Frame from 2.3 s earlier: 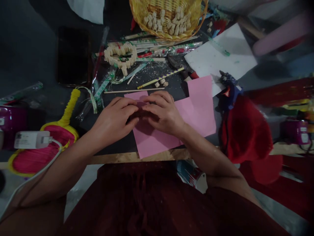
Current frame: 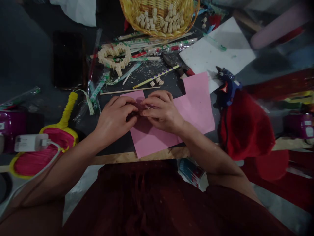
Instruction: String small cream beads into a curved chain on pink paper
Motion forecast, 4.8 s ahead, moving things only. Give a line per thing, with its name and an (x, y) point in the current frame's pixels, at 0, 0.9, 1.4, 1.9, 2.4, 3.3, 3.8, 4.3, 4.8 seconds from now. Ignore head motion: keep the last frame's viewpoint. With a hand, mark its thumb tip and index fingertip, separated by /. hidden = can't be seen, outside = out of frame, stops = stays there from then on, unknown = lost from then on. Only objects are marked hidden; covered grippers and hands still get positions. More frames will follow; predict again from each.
small cream bead: hidden (131, 121) (132, 122) (137, 125) (137, 125) (136, 126) (128, 119) stops
left hand: (135, 115)/(139, 114) (131, 114)/(135, 116) (133, 122)/(131, 121) (130, 116)/(134, 116) (131, 114)/(131, 115) (136, 128)/(135, 124) (128, 119)/(124, 121) (127, 121)/(126, 119) (129, 119)/(125, 121)

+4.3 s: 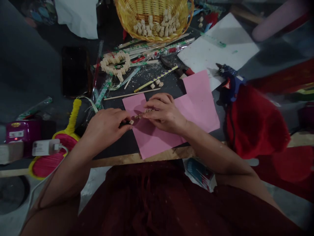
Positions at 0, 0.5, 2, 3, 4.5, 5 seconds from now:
left hand: (130, 123)/(129, 122) (132, 121)/(128, 124) (133, 121)/(132, 117) (119, 119)/(133, 117) (130, 127)/(134, 121) (133, 122)/(132, 123)

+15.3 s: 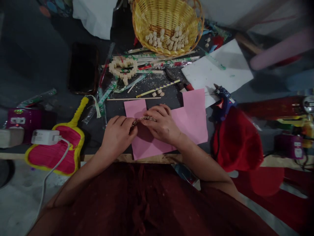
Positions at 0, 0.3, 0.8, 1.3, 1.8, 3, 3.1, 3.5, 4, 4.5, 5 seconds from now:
left hand: (134, 124)/(135, 124) (134, 122)/(133, 124) (135, 123)/(134, 121) (132, 125)/(134, 122) (132, 124)/(134, 121) (133, 122)/(134, 121) (133, 122)/(134, 121) (134, 123)/(134, 120) (124, 125)/(134, 120) (127, 124)/(133, 121) (131, 120)/(132, 121)

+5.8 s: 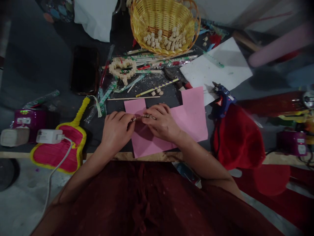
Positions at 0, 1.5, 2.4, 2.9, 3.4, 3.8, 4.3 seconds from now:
curved chain of cream beads: (148, 116) (147, 116) (146, 116) (147, 117) (146, 117) (139, 119) (137, 119)
left hand: (132, 120)/(134, 119) (131, 122)/(133, 118) (129, 123)/(130, 120) (130, 125)/(132, 124) (130, 126)/(131, 124) (126, 127)/(129, 124) (126, 127)/(128, 125)
right hand: (147, 121)/(140, 121) (145, 122)/(139, 120) (152, 115)/(144, 110) (164, 117)/(158, 112) (154, 128)/(149, 125) (135, 121)/(136, 117) (134, 119)/(134, 119)

